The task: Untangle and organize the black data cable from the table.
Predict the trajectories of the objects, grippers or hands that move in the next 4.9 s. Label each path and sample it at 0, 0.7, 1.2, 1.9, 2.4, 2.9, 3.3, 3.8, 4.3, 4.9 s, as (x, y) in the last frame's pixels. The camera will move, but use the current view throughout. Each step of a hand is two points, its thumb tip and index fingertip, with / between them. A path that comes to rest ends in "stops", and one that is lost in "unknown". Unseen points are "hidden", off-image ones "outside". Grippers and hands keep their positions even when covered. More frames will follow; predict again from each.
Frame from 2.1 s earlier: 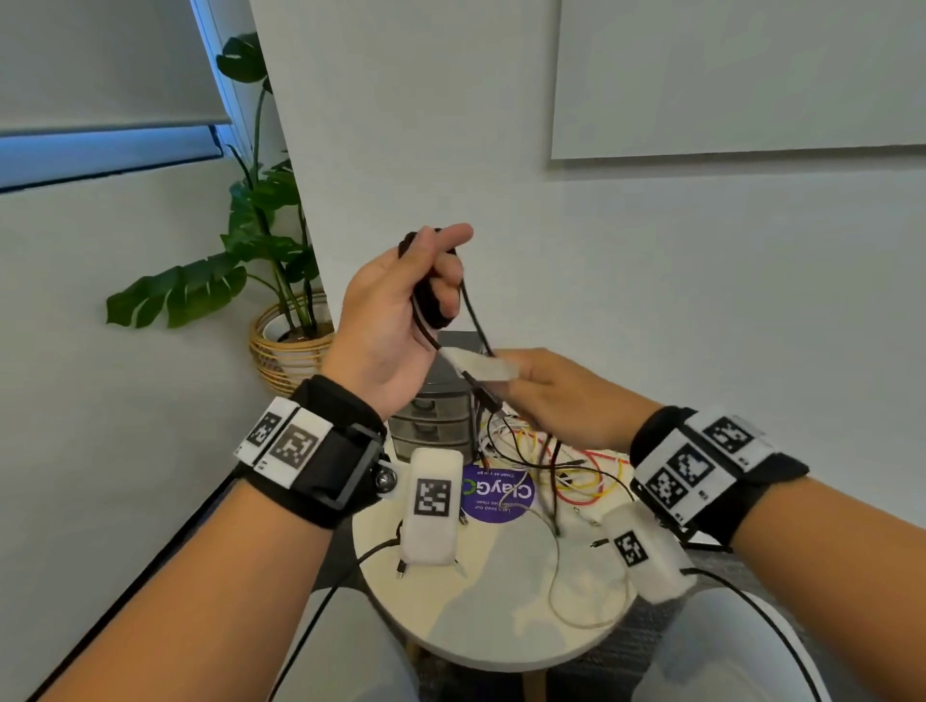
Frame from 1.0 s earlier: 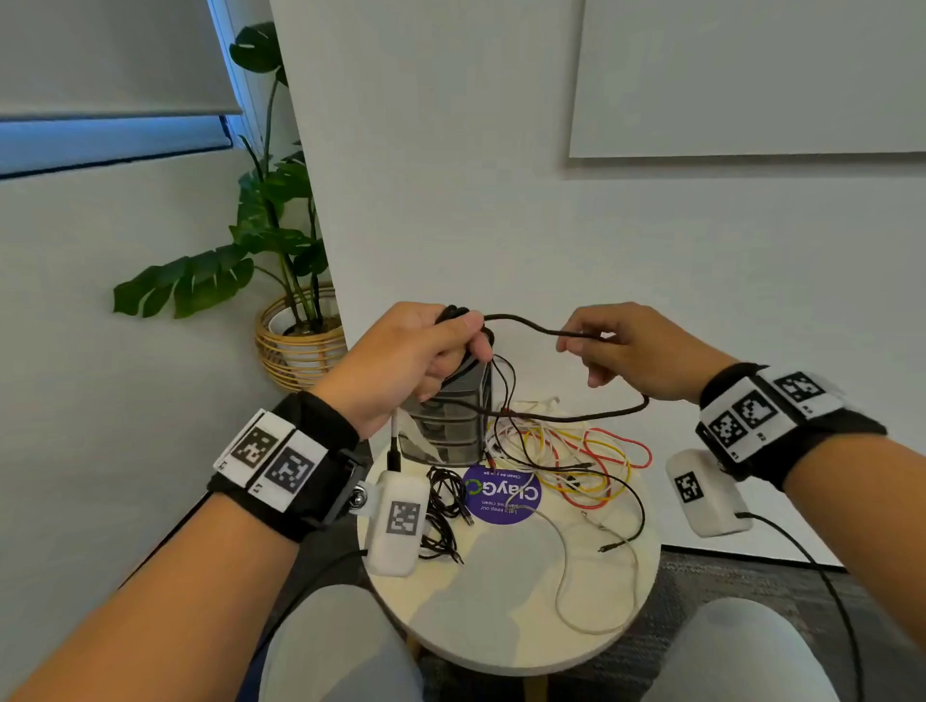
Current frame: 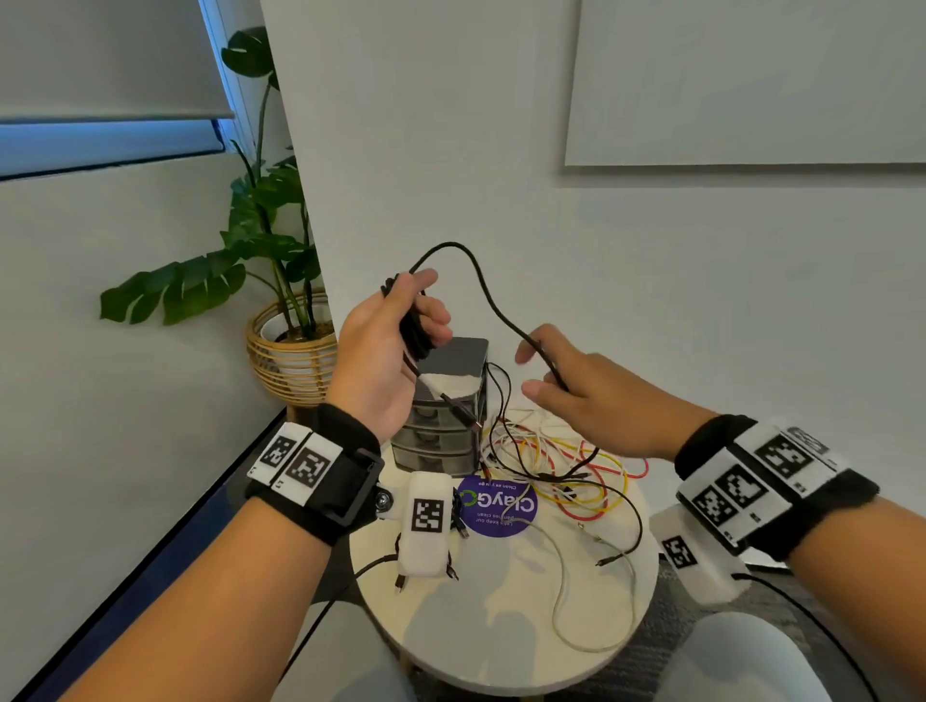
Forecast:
thick black data cable: (414, 327) (464, 380) (449, 353) (471, 354) (422, 331) (457, 394) (494, 417) (497, 422) (501, 408) (495, 399)
left hand: (406, 278)/(434, 277) (459, 329)/(519, 378) (450, 317)/(477, 307) (459, 318)/(509, 336) (438, 317)/(466, 321) (467, 345)/(504, 411) (486, 350)/(485, 406) (484, 377)/(503, 375) (486, 366)/(507, 370) (481, 355)/(498, 359)
right hand: (522, 380)/(517, 362) (512, 291)/(511, 309) (471, 416)/(486, 442) (506, 307)/(507, 341) (475, 420)/(500, 432) (468, 379)/(483, 372) (472, 389)/(476, 389) (498, 372)/(480, 357) (524, 377)/(527, 389) (525, 372)/(534, 397)

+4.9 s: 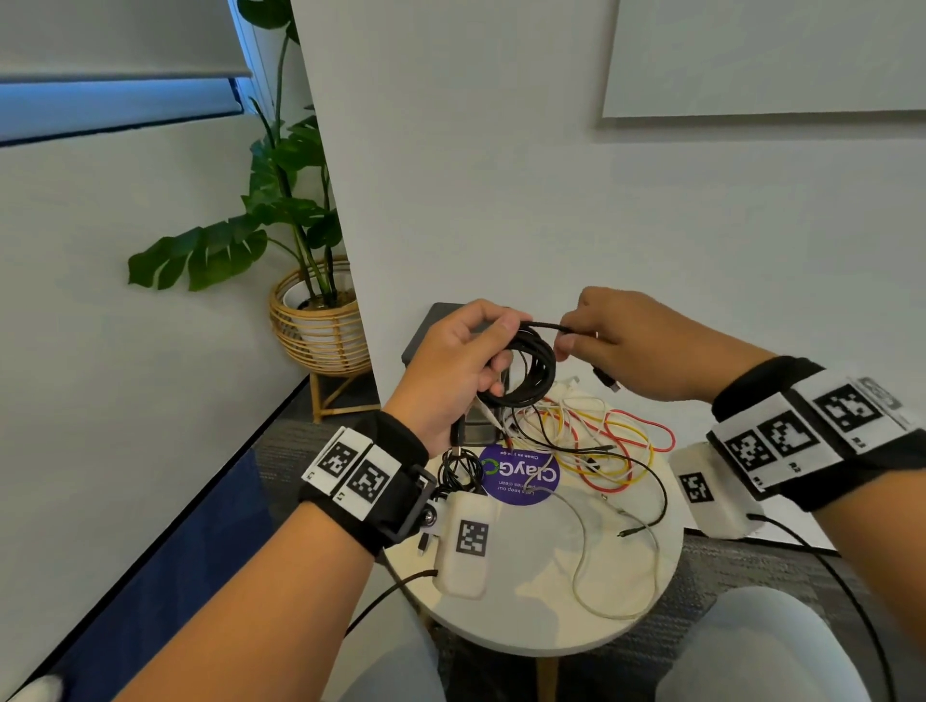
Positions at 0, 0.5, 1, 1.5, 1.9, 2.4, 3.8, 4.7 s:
thick black data cable: (524, 366) (531, 354) (528, 359) (523, 366) (504, 369) (502, 379) (530, 377) (576, 430)
left hand: (510, 319)/(528, 325) (511, 306)/(525, 309) (511, 318)/(533, 303) (525, 342)/(526, 307) (500, 345)/(510, 329) (511, 350)/(511, 339) (518, 359)/(531, 344) (519, 433)/(524, 433)
right hand: (556, 338)/(564, 365) (547, 326)/(517, 317) (515, 369)/(500, 340) (530, 364)/(527, 341) (545, 363)/(520, 316) (528, 369)/(538, 409) (547, 357)/(532, 349) (594, 408)/(581, 400)

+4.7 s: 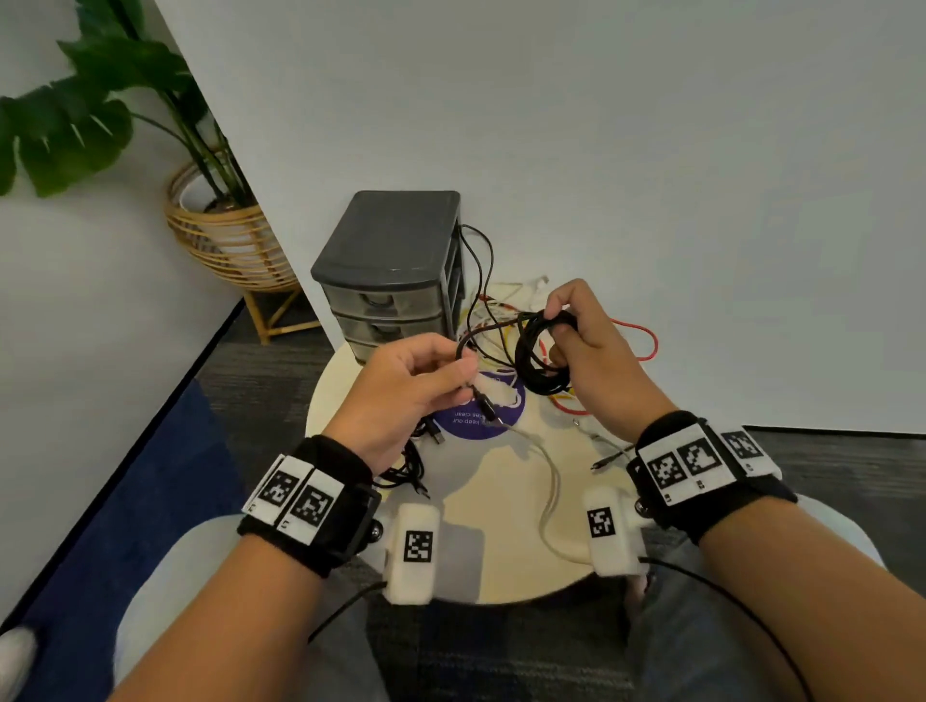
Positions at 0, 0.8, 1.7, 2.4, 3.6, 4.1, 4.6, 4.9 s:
thick black data cable: (541, 356) (497, 333) (493, 353) (537, 337) (472, 352) (469, 377) (481, 358) (498, 338)
left hand: (467, 367)/(475, 363) (493, 337)/(480, 337) (489, 339)/(480, 315) (502, 407)/(509, 365) (472, 327)/(476, 315) (473, 341)/(493, 321) (490, 326)/(518, 295) (487, 307)/(507, 269)
right hand: (565, 324)/(547, 316) (518, 325)/(504, 315) (507, 340)/(490, 310) (544, 344)/(539, 306) (475, 369)/(476, 320) (491, 355)/(481, 350) (495, 324)/(504, 339) (512, 302)/(522, 296)

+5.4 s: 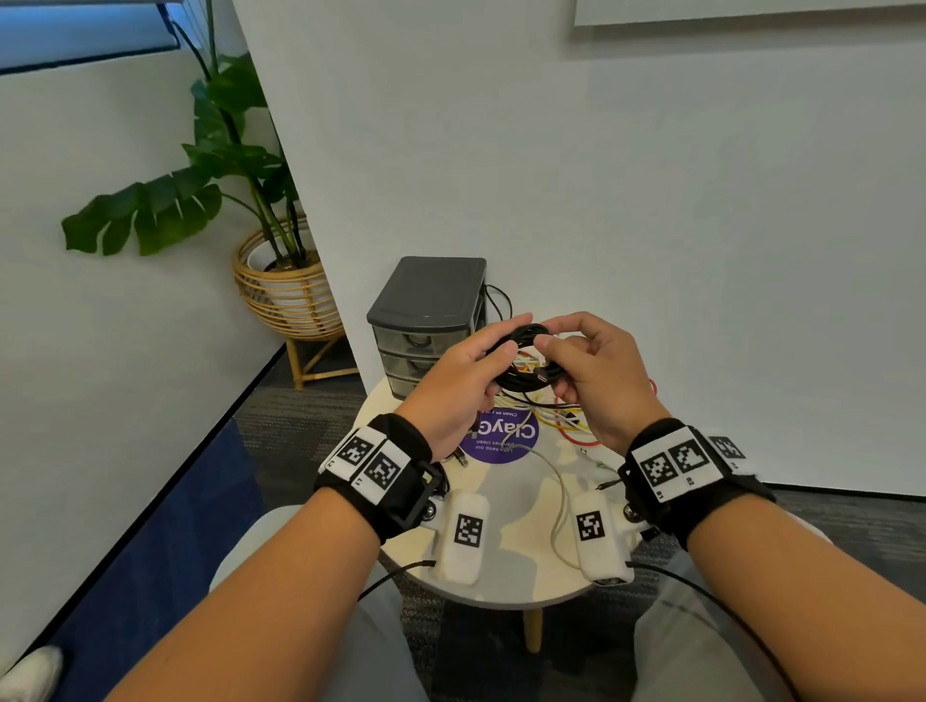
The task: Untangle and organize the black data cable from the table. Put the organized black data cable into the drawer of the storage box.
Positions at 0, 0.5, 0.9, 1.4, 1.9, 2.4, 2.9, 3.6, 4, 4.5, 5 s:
thick black data cable: (525, 359) (492, 463) (488, 483) (485, 479) (477, 481) stops
beige data cable: (560, 517) (560, 517) (560, 517) (550, 491) (553, 430) (545, 147) (545, 227) (552, 262) (537, 260) (516, 278) (478, 186)
thin white cable: (524, 356) (524, 356) (524, 356) (524, 356) (514, 368) (501, 383) (479, 397) (492, 385) (488, 393) (484, 387) (479, 394)
left hand: (510, 346)/(532, 320) (487, 447)/(494, 433) (484, 469)/(481, 455) (484, 459)/(478, 447) (523, 377)/(519, 373) (504, 329)/(503, 341) (445, 288)/(467, 309) (473, 267)/(495, 281) (491, 269)/(510, 278) (487, 275)/(502, 276) (489, 302)/(493, 311)
right hand: (541, 337)/(540, 332) (499, 445)/(494, 436) (494, 456)/(483, 452) (521, 430)/(543, 430) (534, 349)/(532, 367) (567, 171)/(560, 192) (618, 212)/(595, 234) (597, 363)/(594, 314) (518, 282)/(519, 225) (494, 272)/(493, 265) (503, 191)/(493, 227)

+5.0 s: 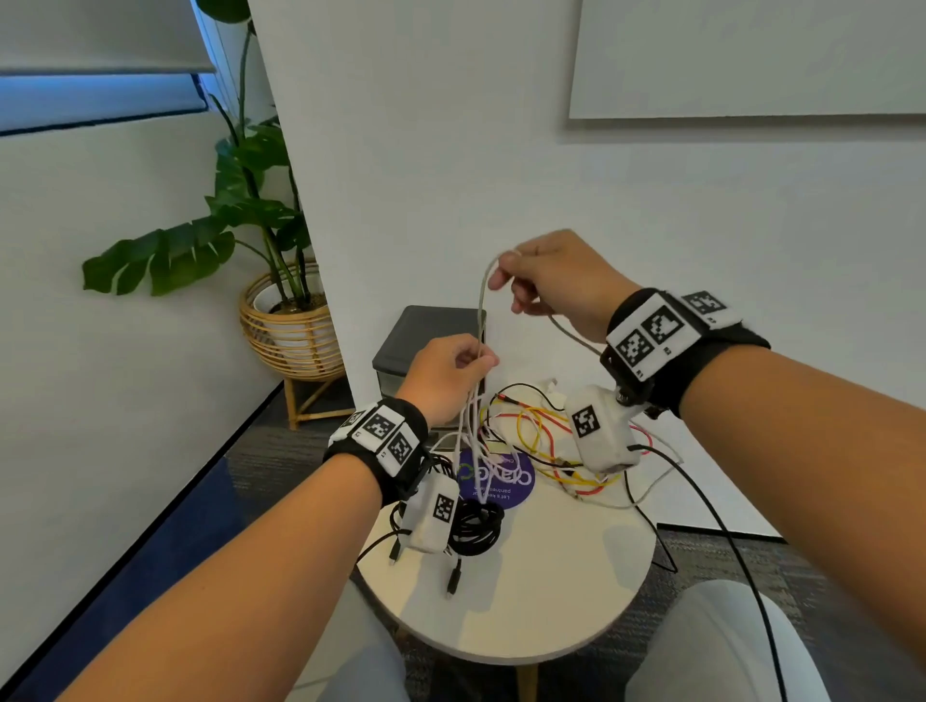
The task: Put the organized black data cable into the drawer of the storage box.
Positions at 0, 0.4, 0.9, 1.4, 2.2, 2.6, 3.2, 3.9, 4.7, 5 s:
beige data cable: (492, 268) (539, 178) (527, 253) (509, 300) (498, 295) (507, 293) (511, 284) (466, 262) (431, 250) (448, 231)
thin white cable: (479, 441) (489, 431) (489, 422) (485, 403) (494, 409) (514, 400) (515, 478) stops
left hand: (490, 354)/(494, 362) (493, 361)/(500, 367) (476, 329)/(487, 353) (476, 307)/(486, 331) (492, 299)/(504, 299) (478, 307)/(488, 306) (459, 274)/(495, 285) (450, 237)/(483, 249) (418, 215)/(437, 200) (425, 184)/(498, 235)
right hand: (506, 257)/(496, 288) (597, 119)/(555, 127) (591, 245)/(564, 247) (557, 306)/(556, 329) (493, 357)/(507, 353) (530, 355)/(536, 367) (549, 301)/(542, 320) (476, 281)/(482, 311) (457, 231)/(489, 269) (502, 159)/(532, 193)

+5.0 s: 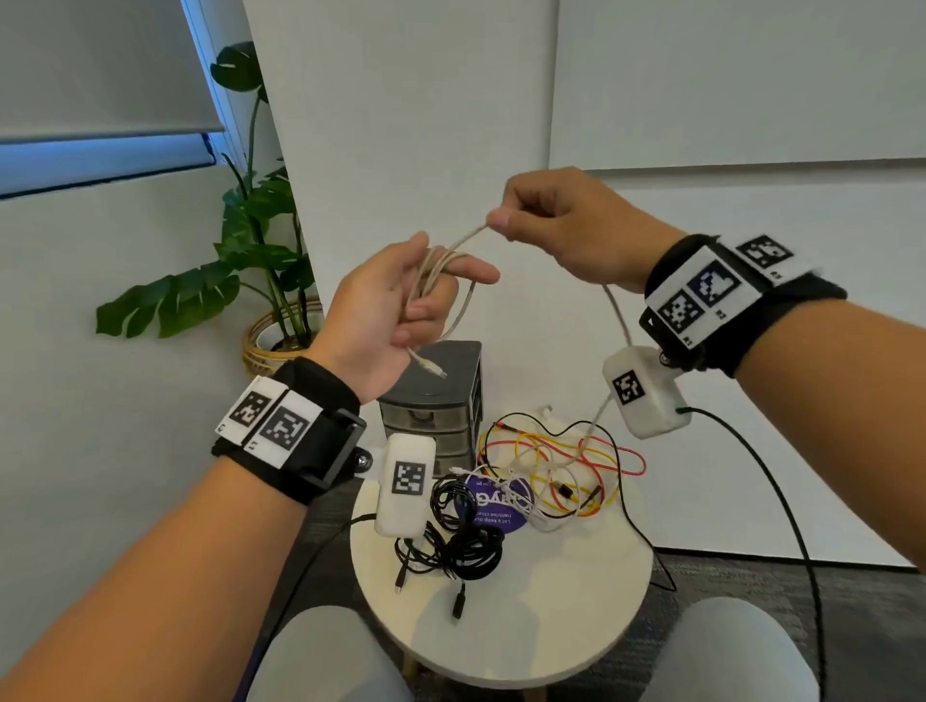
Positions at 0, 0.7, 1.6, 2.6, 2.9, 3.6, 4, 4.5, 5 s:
beige data cable: (446, 275) (473, 334) (483, 361) (489, 478) (495, 489) (527, 434) (534, 439) (527, 435) (501, 448)
left hand: (425, 237)/(489, 277) (469, 293)/(503, 306) (488, 313)/(512, 351) (483, 445)/(490, 451) (485, 458)/(490, 460) (508, 413)/(511, 417) (520, 420)/(520, 429) (521, 413)/(536, 411) (494, 410)/(503, 410)
right hand: (490, 214)/(517, 240) (494, 349)/(514, 376) (500, 352)/(501, 357) (514, 457)/(507, 464) (511, 462)/(504, 456) (530, 438)/(519, 429) (535, 442)/(536, 422) (522, 456)/(528, 426) (519, 466)/(515, 441)

